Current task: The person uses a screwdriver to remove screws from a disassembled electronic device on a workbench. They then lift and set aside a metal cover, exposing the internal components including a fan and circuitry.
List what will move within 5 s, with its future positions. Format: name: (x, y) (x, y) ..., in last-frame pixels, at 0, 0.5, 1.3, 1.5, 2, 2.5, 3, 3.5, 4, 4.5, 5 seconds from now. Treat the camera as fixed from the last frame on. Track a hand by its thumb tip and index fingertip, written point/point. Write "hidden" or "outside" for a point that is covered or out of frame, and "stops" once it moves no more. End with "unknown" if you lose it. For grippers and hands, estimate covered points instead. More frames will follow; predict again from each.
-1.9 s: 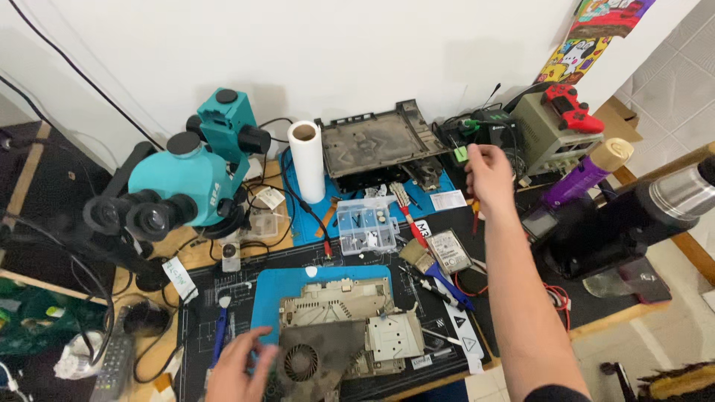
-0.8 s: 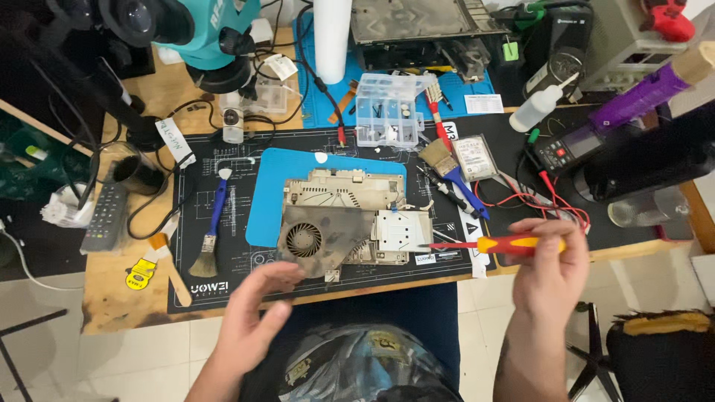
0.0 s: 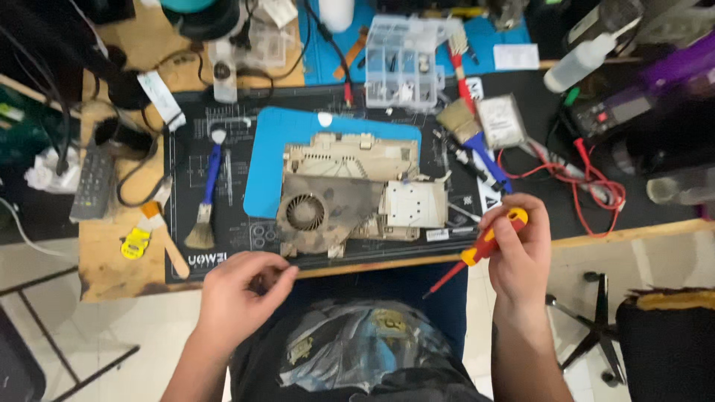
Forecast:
red and yellow screwdriver: (480, 248) (523, 213) (502, 228) (492, 224) (476, 207) (485, 212) (510, 195) (469, 196) (491, 186) (480, 197) (460, 207)
left hand: (293, 269)/(285, 275) (179, 256)/(189, 223) (283, 245)/(271, 231) (287, 243)/(263, 206) (124, 204)/(240, 153) (284, 248)/(278, 220) (296, 248)/(288, 230) (296, 220)/(278, 190) (74, 221)/(197, 140) (74, 223)/(182, 157) (166, 216)/(233, 185)
right hand: (501, 217)/(506, 204) (571, 196)/(573, 187) (533, 206)/(536, 200) (520, 200)/(524, 194) (513, 196)/(512, 190) (519, 194)/(523, 187) (547, 187)/(558, 186) (444, 214)/(460, 197) (497, 192)/(478, 183) (457, 208)/(463, 204) (467, 213)/(446, 206)

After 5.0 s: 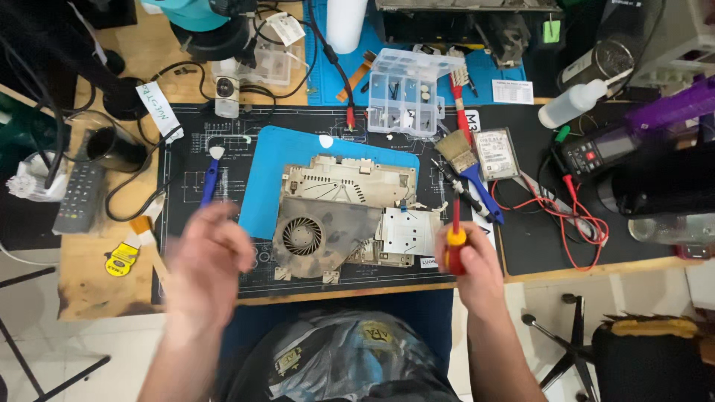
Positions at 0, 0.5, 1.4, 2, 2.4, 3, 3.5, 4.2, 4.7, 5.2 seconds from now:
red and yellow screwdriver: (456, 237) (414, 246) (488, 205) (488, 205) (490, 206) (482, 210) (469, 205) (468, 206) (459, 215) (459, 215)
left hand: (163, 239)/(232, 206) (79, 260)/(192, 201) (351, 255)/(353, 234) (346, 243)/(348, 244) (95, 183)/(229, 129) (275, 217)/(267, 203) (258, 260)/(250, 256) (247, 254)/(246, 252) (252, 247)/(250, 244) (255, 243)/(253, 241)
right hand: (463, 244)/(442, 234) (429, 262)/(415, 247) (488, 211)/(497, 204) (483, 213)/(492, 209) (486, 214)/(492, 209) (469, 222)/(482, 214) (463, 219)/(474, 207) (463, 218)/(471, 214) (481, 227)/(493, 260) (466, 216)/(472, 224)

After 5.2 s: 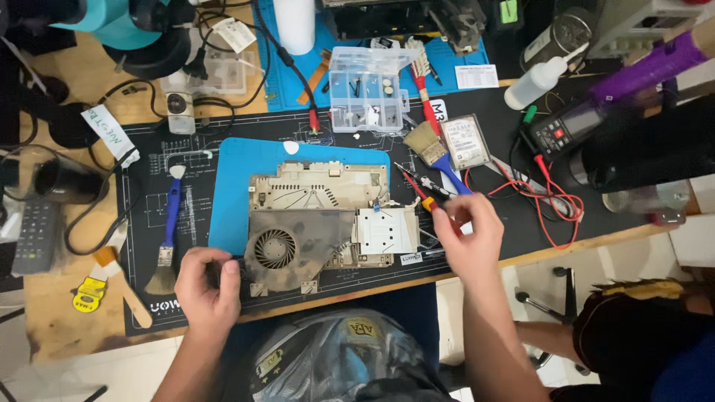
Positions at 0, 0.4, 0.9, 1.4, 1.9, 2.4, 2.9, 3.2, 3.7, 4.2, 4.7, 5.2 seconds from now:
small white paper scrap: hidden hidden hidden (439, 188) (389, 232) (206, 172) (203, 167) stops
left hand: (229, 261)/(227, 259) (229, 258)/(227, 259) (229, 259)/(228, 260) (287, 260)/(278, 252) (377, 230)/(379, 225) (193, 180)/(192, 172) (237, 246)/(224, 239) (228, 246)/(221, 244) (231, 248)/(226, 244) (356, 242)/(357, 213) (363, 239)/(352, 201) (364, 252)/(348, 212)
right hand: (440, 209)/(447, 217) (392, 182)/(389, 170) (388, 130)/(390, 134) (511, 90)/(472, 114) (454, 117)/(416, 150) (391, 177)/(391, 163) (382, 185)/(388, 184) (380, 184)/(387, 185) (384, 180)/(386, 182) (384, 176)/(388, 177) stops

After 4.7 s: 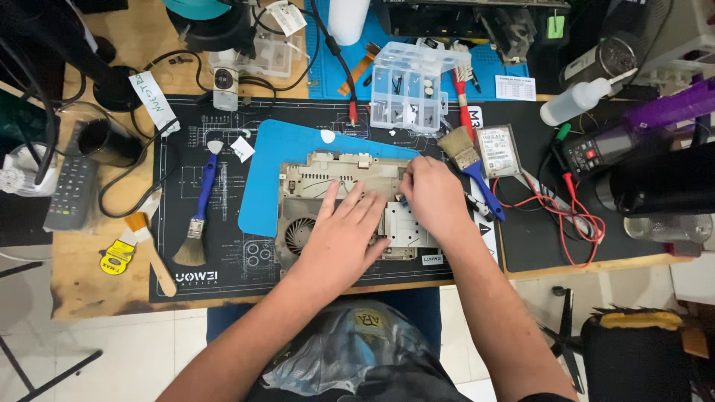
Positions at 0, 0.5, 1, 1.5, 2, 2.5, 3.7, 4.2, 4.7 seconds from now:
black tweezers: hidden hidden hidden hidden hidden hidden (438, 178) (429, 175) (424, 174)
right hand: (409, 174)/(412, 177) (410, 175)/(413, 176) (407, 171)/(414, 172) (416, 185)/(416, 176) (408, 174)/(418, 187) (414, 172)/(409, 166) (447, 182)/(442, 176) (436, 177)/(435, 175) (434, 177)/(432, 174)

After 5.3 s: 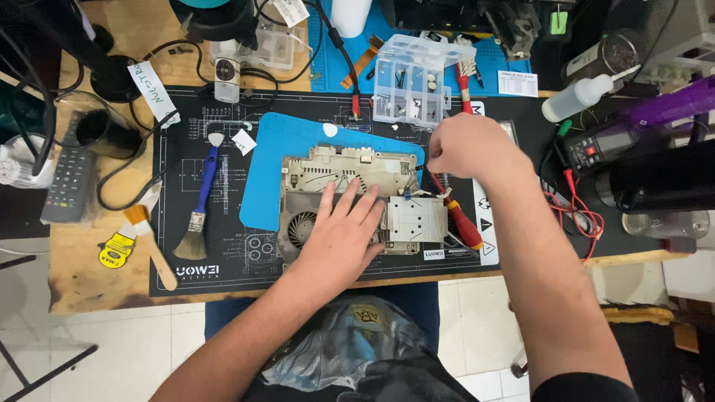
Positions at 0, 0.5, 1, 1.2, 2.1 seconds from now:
right hand: (435, 166)/(439, 163) (431, 164)/(431, 163) (435, 181)/(433, 177) (434, 179)/(433, 173) (430, 172)/(431, 167)

